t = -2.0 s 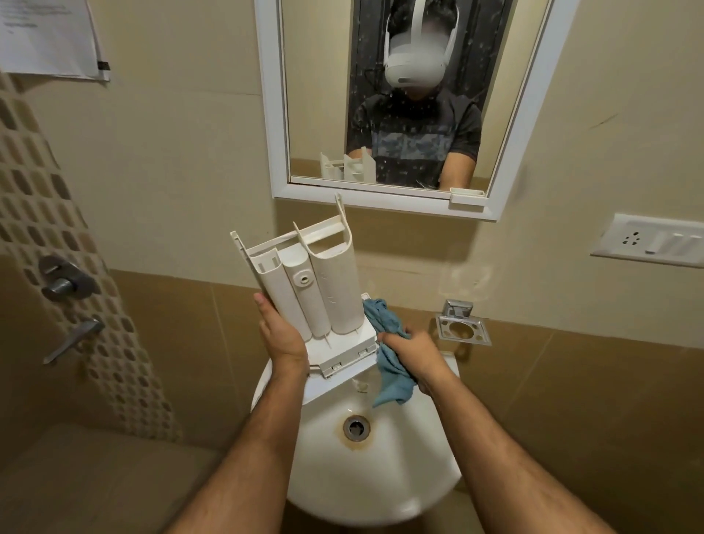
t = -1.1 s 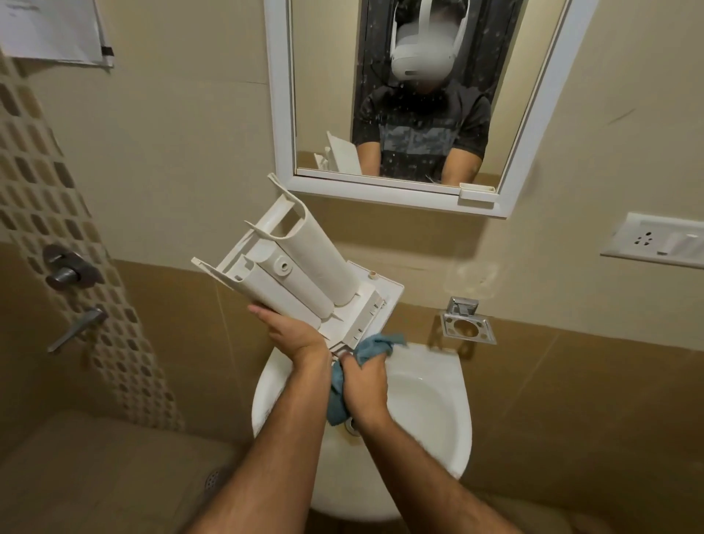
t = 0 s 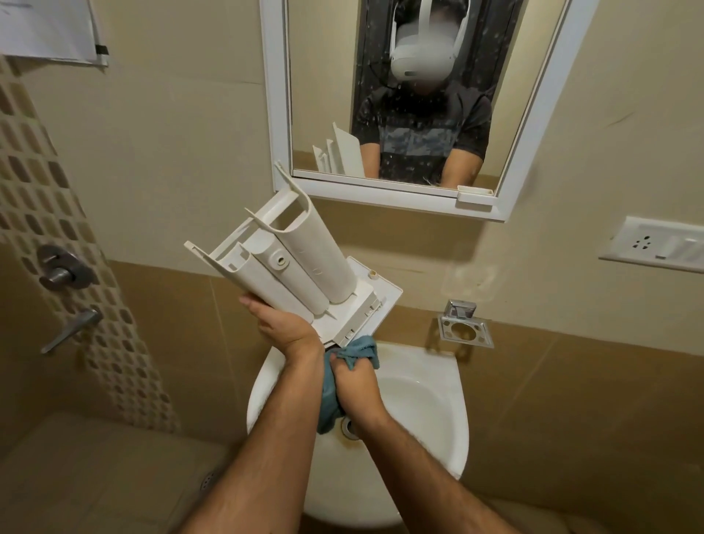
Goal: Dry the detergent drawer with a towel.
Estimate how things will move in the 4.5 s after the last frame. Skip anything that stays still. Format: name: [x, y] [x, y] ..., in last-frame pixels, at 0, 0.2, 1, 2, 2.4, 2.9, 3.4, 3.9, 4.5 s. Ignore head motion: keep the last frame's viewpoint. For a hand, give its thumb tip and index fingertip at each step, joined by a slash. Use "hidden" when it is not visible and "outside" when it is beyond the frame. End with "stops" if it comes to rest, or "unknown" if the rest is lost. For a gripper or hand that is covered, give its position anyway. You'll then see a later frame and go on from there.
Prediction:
white detergent drawer: [300, 273] [297, 275] [350, 333] [359, 369] [345, 358] [346, 363] [345, 359] [338, 309] [344, 354]
blue towel: [343, 372] [337, 392] [438, 321] [390, 292] [433, 259] [352, 285] [348, 290] [395, 296] [350, 265]
left hand: [246, 294]/[275, 273] [248, 295]/[260, 276] [331, 311]/[335, 310] [329, 357]/[341, 318] [306, 363]/[314, 318] [324, 330]/[327, 323] [319, 329]/[325, 321] [308, 324]/[314, 311] [331, 319]/[334, 324]
right hand: [331, 355]/[327, 361] [317, 377]/[323, 380] [411, 320]/[406, 311] [397, 294]/[384, 280] [435, 248]/[422, 234] [322, 310]/[322, 290] [321, 313]/[322, 293] [383, 300]/[374, 287] [324, 284]/[326, 256]

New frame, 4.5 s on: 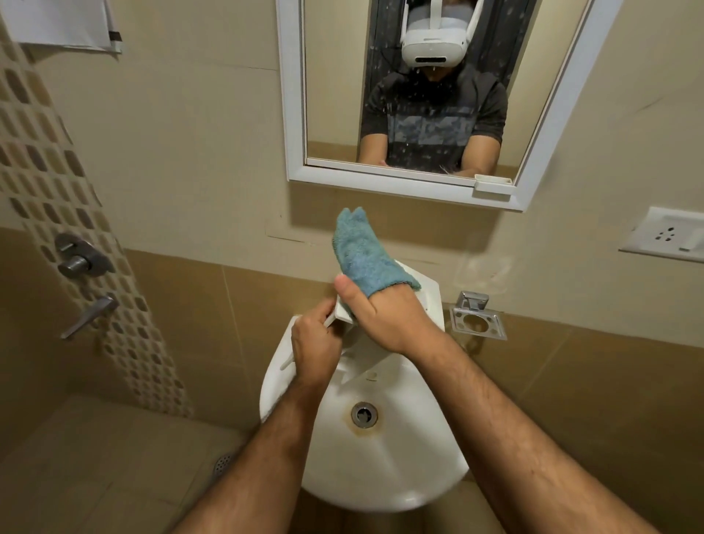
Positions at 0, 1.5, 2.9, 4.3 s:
white detergent drawer: [357, 344] [356, 311] [314, 310] [351, 344]
blue towel: [365, 255] [391, 320] [326, 361] [353, 284]
left hand: [345, 309]/[348, 314] [333, 318]/[345, 301] [308, 320]/[304, 317] [326, 319]/[329, 308]
right hand: [340, 273]/[341, 246] [388, 281]/[393, 289] [307, 325]/[310, 317] [356, 290]/[353, 262]

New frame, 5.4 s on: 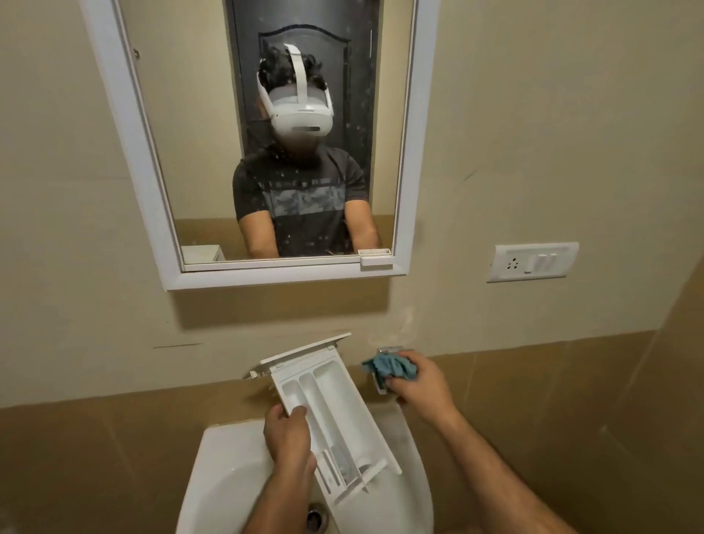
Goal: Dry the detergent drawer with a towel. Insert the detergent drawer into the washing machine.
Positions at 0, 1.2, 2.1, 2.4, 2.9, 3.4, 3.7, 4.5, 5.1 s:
white detergent drawer: [327, 413] [324, 425] outside hidden hidden hidden hidden hidden hidden
blue towel: [389, 367] [400, 380] hidden hidden hidden hidden hidden hidden hidden
left hand: [303, 411]/[300, 405] [296, 407]/[292, 409] outside unknown
right hand: [388, 385]/[389, 361] [377, 346]/[382, 327] outside unknown

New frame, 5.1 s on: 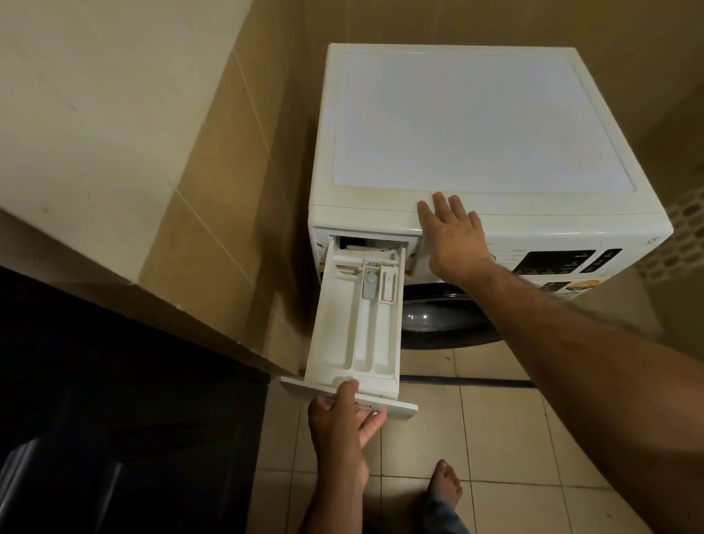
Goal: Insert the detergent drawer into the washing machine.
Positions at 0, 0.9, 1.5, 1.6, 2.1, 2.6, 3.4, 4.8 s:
white detergent drawer: [357, 328] [364, 323] [369, 315] [369, 310] [369, 299] [368, 294] [370, 282] [366, 248]
left hand: [358, 386]/[344, 378] [369, 375]/[346, 369] [376, 352]/[356, 350] [375, 341]/[354, 336] [350, 327]/[351, 320] [348, 323]/[353, 320] [355, 300]/[359, 301] [329, 239]/[356, 251]
right hand: [449, 247]/[425, 197] [445, 251]/[424, 196] [444, 250]/[425, 197] [447, 251]/[425, 197] [449, 254]/[425, 198] [432, 243]/[426, 200] [431, 246]/[425, 203] [422, 249]/[424, 202]

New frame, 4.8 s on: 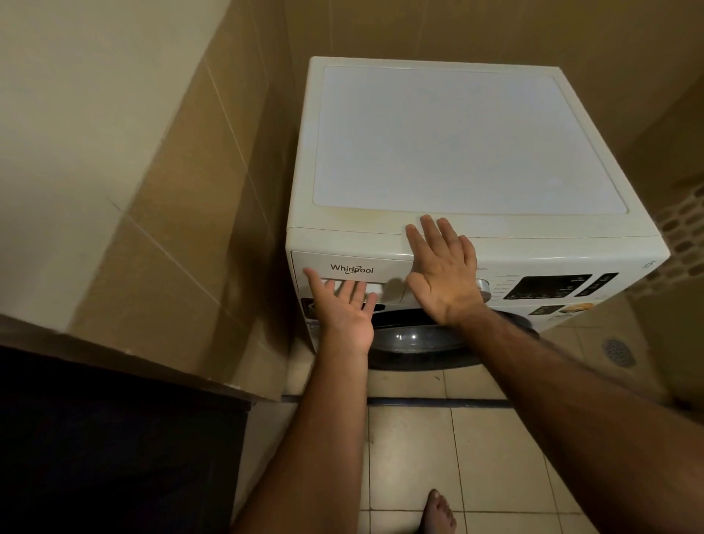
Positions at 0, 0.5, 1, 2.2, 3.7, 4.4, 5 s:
white detergent drawer: [350, 273] [350, 273] [347, 277] [347, 324] [345, 273] [324, 267] [324, 267]
left hand: [309, 266]/[339, 276] [349, 243]/[351, 252] [350, 246]/[346, 261] [309, 351]/[333, 346] [351, 263]/[362, 284] [567, 273]/[544, 284] unknown
right hand: [411, 276]/[412, 225] [409, 294]/[414, 224] [406, 294]/[413, 223] [434, 291]/[418, 236] [430, 287]/[420, 245] [673, 372]/[644, 322] unknown

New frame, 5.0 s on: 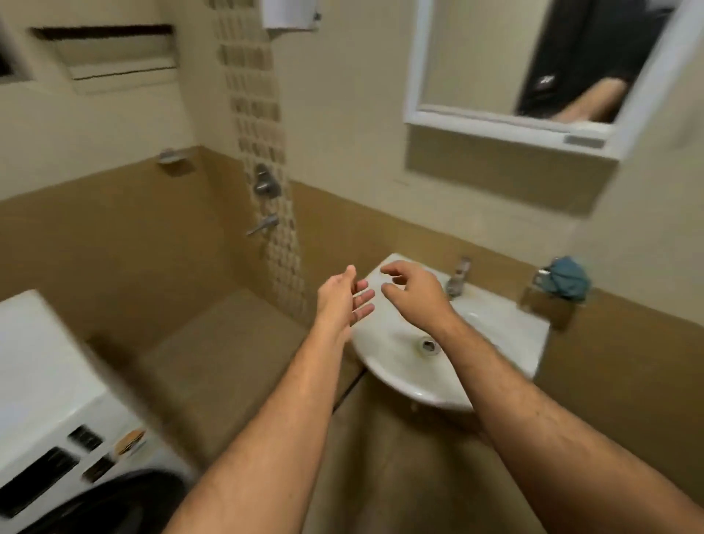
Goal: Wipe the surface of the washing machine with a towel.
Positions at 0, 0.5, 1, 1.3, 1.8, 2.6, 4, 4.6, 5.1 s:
blue towel: [567, 279] [590, 266] [554, 259] [381, 258] outside outside outside outside outside
left hand: [351, 266]/[358, 275] [555, 264]/[556, 267] [481, 268]/[481, 271] [357, 256]/[373, 262] outside outside outside outside outside
right hand: [386, 288]/[379, 272] [586, 277]/[599, 263] [543, 263]/[556, 262] [383, 269]/[381, 264] outside outside outside outside outside

